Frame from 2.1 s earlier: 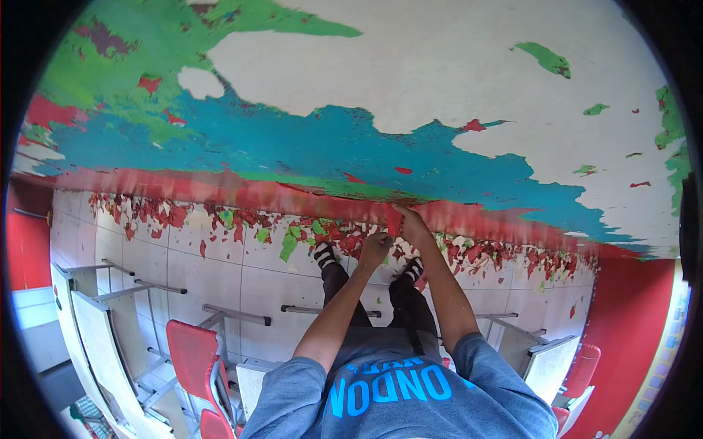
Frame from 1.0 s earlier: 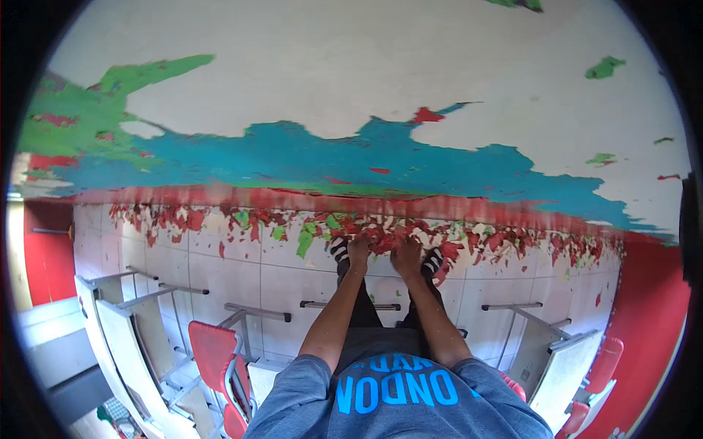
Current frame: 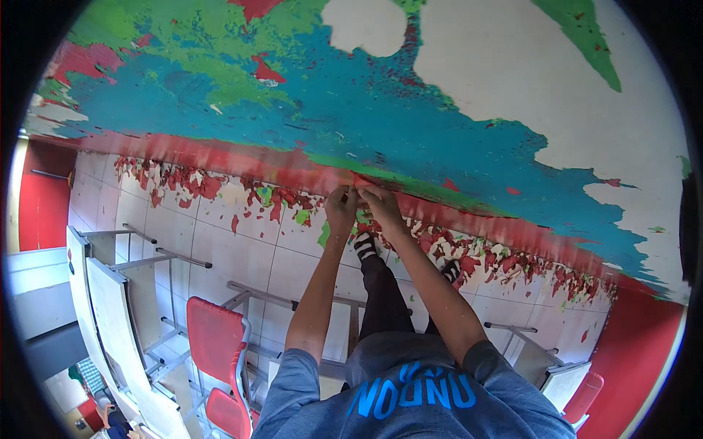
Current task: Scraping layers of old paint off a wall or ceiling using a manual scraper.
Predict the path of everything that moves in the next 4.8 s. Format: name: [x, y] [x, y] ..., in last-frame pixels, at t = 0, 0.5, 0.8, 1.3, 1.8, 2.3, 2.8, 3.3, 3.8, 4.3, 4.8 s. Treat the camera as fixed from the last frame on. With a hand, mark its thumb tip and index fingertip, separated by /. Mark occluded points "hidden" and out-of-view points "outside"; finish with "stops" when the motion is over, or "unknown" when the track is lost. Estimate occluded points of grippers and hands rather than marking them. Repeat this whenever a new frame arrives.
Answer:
left hand: [352, 187]/[351, 192] [355, 174]/[350, 175] [352, 175]/[352, 177] [353, 173]/[347, 174] [351, 174]/[349, 174] [350, 178]/[343, 179] [351, 176]/[349, 178] [344, 182]/[346, 184] [344, 174]/[344, 178] [334, 171]/[335, 176] [325, 168]/[324, 173]
right hand: [362, 189]/[356, 191] [361, 178]/[355, 182] [363, 179]/[357, 181] [369, 183]/[365, 185] [370, 184]/[366, 184] [372, 185]/[366, 185] [364, 184]/[359, 185] [349, 173]/[346, 172] [352, 180]/[348, 183] stops

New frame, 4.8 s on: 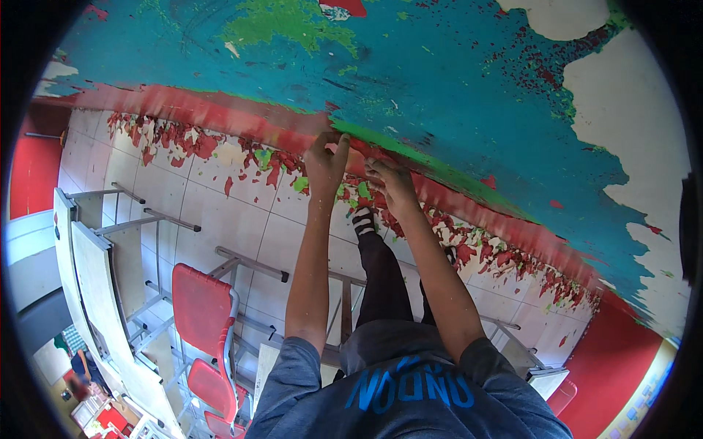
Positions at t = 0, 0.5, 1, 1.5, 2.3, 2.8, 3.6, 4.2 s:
left hand: [344, 138]/[342, 143] [344, 142]/[350, 145] [343, 135]/[343, 139] [341, 139]/[348, 144] [343, 140]/[346, 149] [346, 142]/[354, 154] [353, 151]/[357, 156] [367, 156]/[368, 164]
right hand: [372, 159]/[366, 162] [373, 160]/[371, 163] [374, 159]/[372, 163] [378, 160]/[376, 162] [364, 143]/[361, 144] [365, 149]/[363, 154] [365, 176]/[363, 181] [381, 158]/[378, 159]

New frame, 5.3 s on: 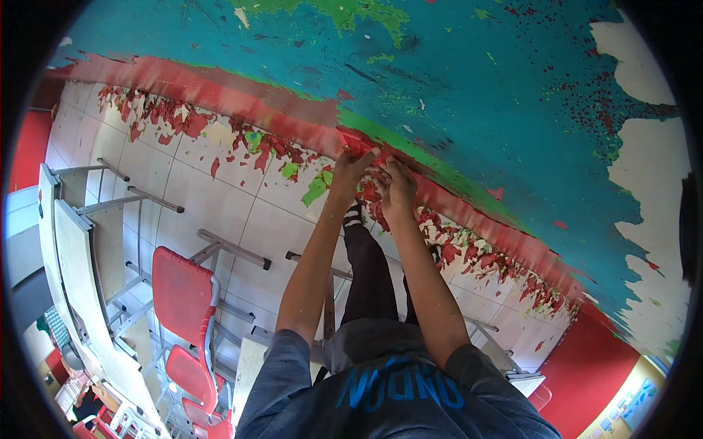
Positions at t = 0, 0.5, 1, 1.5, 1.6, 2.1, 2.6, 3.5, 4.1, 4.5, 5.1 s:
red peeling paint strip: [361, 144] [364, 147] [364, 149] [364, 149] [364, 147] [364, 149] [362, 147] [356, 141] [358, 147] [361, 153] [394, 250]
left hand: [375, 150]/[375, 160] [381, 158]/[378, 167] [373, 164]/[365, 172] [373, 163]/[372, 170] [377, 163]/[374, 170] [380, 164]/[372, 175] [367, 152]/[365, 155] [365, 149]/[360, 163] [354, 162]/[356, 159] [374, 166]/[371, 173] [390, 246]/[380, 245]
right hand: [390, 159]/[387, 159] [395, 160]/[391, 163] [384, 166]/[383, 167] [394, 162]/[391, 165] [393, 163]/[391, 165] [389, 167]/[382, 169] [390, 159]/[380, 161] [374, 152]/[370, 151] [369, 165]/[372, 169] [378, 168]/[374, 173] [392, 244]/[393, 240]

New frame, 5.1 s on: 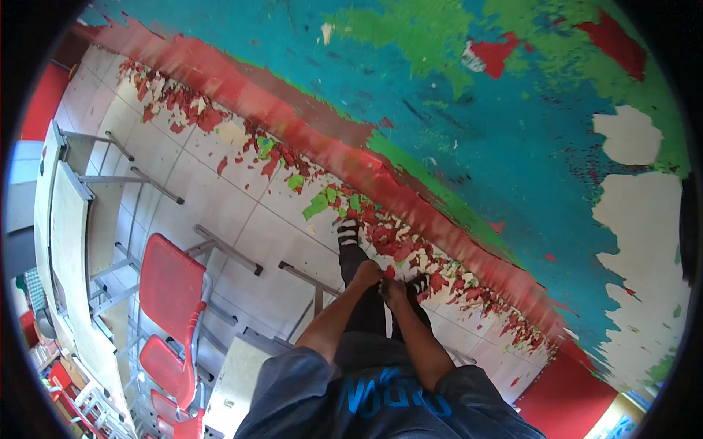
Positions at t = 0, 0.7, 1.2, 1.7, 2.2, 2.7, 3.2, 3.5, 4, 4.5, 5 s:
red paint flake: [379, 170] [377, 168] [378, 185] hidden hidden hidden hidden hidden hidden hidden hidden
small red paint flake: hidden hidden hidden hidden hidden [368, 160] [366, 162] [364, 165] [363, 176] [348, 243] hidden
left hand: [385, 268]/[376, 266] [366, 155]/[369, 168] [364, 185]/[365, 199] [358, 170]/[360, 173] [369, 159]/[367, 162] [364, 160]/[360, 164] [362, 165]/[359, 166] [362, 163]/[357, 161] [361, 169]/[359, 172] [346, 232]/[343, 233] [367, 162]/[365, 164]
right hand: [388, 266]/[389, 262] [414, 239]/[429, 228] [395, 194]/[394, 191] [379, 182]/[375, 185] [409, 251]/[425, 238] [373, 162]/[369, 164] [366, 170]/[364, 170] [364, 174]/[359, 173] [369, 163]/[363, 166] [351, 236]/[348, 241] [366, 187]/[371, 198]

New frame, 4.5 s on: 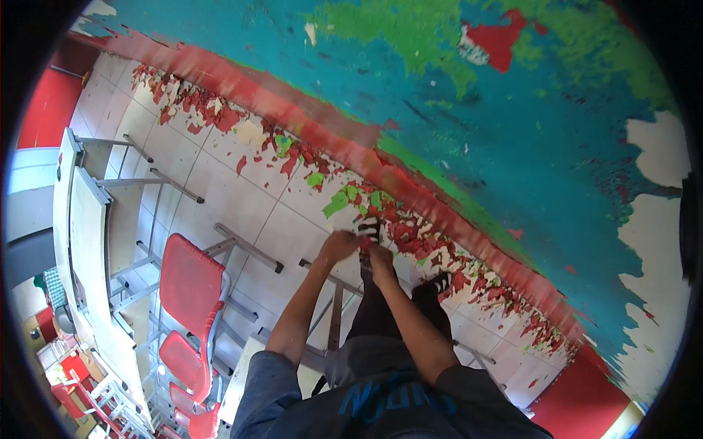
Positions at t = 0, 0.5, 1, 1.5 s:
left hand: [362, 233]/[360, 234] [382, 162]/[380, 164] [379, 172]/[379, 176] [380, 222]/[379, 221]
right hand: [369, 236]/[365, 242] [382, 187]/[388, 198] [382, 163]/[383, 167] [387, 225]/[386, 228]

